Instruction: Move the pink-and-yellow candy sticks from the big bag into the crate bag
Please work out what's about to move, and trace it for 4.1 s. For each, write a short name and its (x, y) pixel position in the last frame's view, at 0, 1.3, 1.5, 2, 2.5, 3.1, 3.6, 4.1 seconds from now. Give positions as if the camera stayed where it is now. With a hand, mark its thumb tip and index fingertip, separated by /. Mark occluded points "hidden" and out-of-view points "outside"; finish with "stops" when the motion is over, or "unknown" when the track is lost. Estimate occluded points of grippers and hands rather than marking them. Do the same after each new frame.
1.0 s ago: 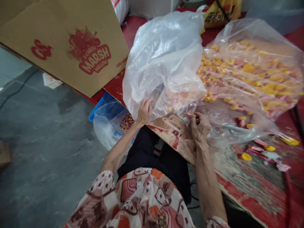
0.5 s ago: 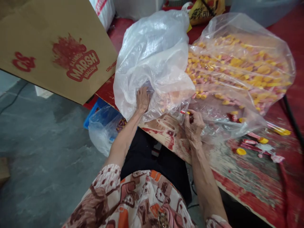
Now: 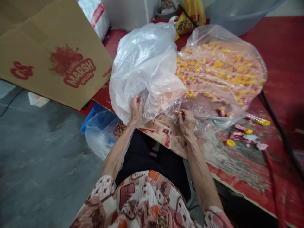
pink-and-yellow candy stick: (179, 113) (175, 124) (171, 124) hidden hidden hidden hidden hidden
left hand: (142, 99)/(142, 97) (175, 123)/(173, 123) (172, 123)/(171, 122) (175, 122)/(176, 120) (177, 123)/(178, 122) (177, 127)/(181, 127) (177, 126)/(179, 128) (177, 124)/(178, 126)
right hand: (179, 111)/(178, 111) (192, 106)/(183, 110) (199, 107)/(192, 109) (192, 108)/(188, 111) (186, 112)/(183, 114) (185, 108)/(183, 114) (183, 109)/(181, 113) (187, 110)/(184, 112)

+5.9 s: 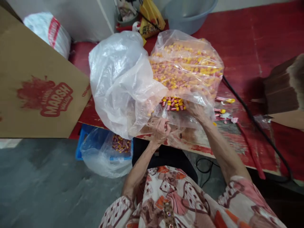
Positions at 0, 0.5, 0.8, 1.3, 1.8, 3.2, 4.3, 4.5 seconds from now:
pink-and-yellow candy stick: hidden hidden (185, 108) (177, 113) (165, 117) hidden hidden hidden
pink-and-yellow candy stick: hidden hidden hidden hidden hidden (182, 113) (175, 118) (176, 118)
left hand: (166, 124)/(169, 122) (132, 104)/(133, 101) (133, 100)/(132, 100) (145, 112)/(145, 110) (160, 123)/(161, 117) (160, 121)/(161, 120) (166, 124)/(165, 124) (164, 124)/(164, 123)

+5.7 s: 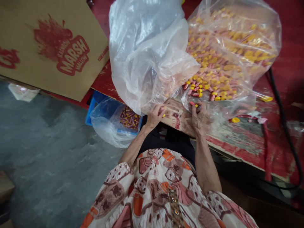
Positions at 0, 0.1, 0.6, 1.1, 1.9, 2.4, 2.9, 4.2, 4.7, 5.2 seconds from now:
pink-and-yellow candy stick: (162, 115) (149, 116) hidden hidden hidden hidden hidden hidden hidden hidden
pink-and-yellow candy stick: (194, 104) (193, 104) (193, 104) (193, 103) (193, 103) (189, 104) (185, 106) (184, 112) (184, 113) (147, 89)
left hand: (164, 109)/(164, 108) (150, 111)/(150, 109) (126, 87)/(115, 83) (121, 77)/(118, 75) (145, 87)/(150, 82) (150, 87)/(147, 83) (177, 99)/(172, 98) (184, 111)/(183, 110) (191, 117)/(188, 115) (148, 79)/(145, 84)
right hand: (194, 105)/(193, 105) (193, 105)/(193, 105) (194, 104)/(192, 105) (193, 104)/(191, 104) (194, 104)/(192, 104) (189, 105)/(187, 105) (185, 105)/(182, 106) (203, 116)/(198, 113) (203, 118)/(198, 115) (203, 118)/(199, 116)

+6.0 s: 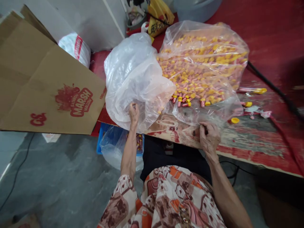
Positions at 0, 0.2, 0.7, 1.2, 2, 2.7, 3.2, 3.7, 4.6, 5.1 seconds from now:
pink-and-yellow candy stick: hidden hidden hidden (190, 109) (175, 123) (174, 119) (177, 120) (177, 119) (177, 118) (175, 115)
pink-and-yellow candy stick: hidden hidden hidden hidden hidden hidden hidden (202, 105) (193, 111) (193, 112)
left hand: (137, 104)/(138, 104) (139, 111)/(140, 111) (148, 111)/(146, 109) (168, 114)/(167, 113) (176, 120)/(171, 119) (176, 119)/(174, 119) (175, 118)/(174, 119) (177, 119)/(176, 119) (175, 115)/(174, 116) (174, 115)/(173, 115)
right hand: (202, 126)/(198, 124) (203, 126)/(199, 124) (188, 106)/(186, 103) (189, 111)/(188, 111) (180, 123)/(176, 122) (198, 120)/(193, 119) (201, 101)/(200, 97) (197, 104)/(196, 105) (191, 111)/(191, 113) (191, 110)/(190, 112)

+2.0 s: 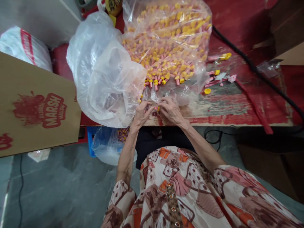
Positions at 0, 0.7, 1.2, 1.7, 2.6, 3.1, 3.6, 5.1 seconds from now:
pink-and-yellow candy stick: (155, 108) (154, 104) (157, 105) (157, 104) (157, 103) (154, 101) (147, 102) (147, 106)
pink-and-yellow candy stick: hidden hidden hidden (177, 84) (170, 92) stops
left hand: (155, 106)/(151, 106) (156, 104)/(154, 105) (155, 104)/(154, 105) (157, 104)/(156, 104) (154, 101)/(154, 102) (154, 101)/(153, 101) (147, 100)/(147, 101) (146, 101)/(143, 98)
right hand: (160, 107)/(157, 107) (176, 100)/(172, 100) (175, 81)/(174, 77) (172, 85)/(172, 86) (167, 93)/(169, 95) stops

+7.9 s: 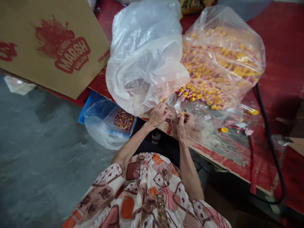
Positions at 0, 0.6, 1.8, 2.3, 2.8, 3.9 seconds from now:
pink-and-yellow candy stick: (181, 115) (181, 115) (172, 108) (166, 110) (162, 110) hidden
pink-and-yellow candy stick: (166, 110) (131, 120) hidden hidden hidden hidden
left hand: (168, 110)/(166, 111) (127, 114)/(127, 114) (162, 111)/(164, 110) (164, 107)/(162, 108) (166, 107)/(165, 106) (170, 112)/(170, 113)
right hand: (183, 113)/(181, 115) (182, 113)/(181, 115) (176, 107)/(174, 111) (173, 110)/(169, 113) (193, 107)/(191, 100) (187, 104)/(187, 102)

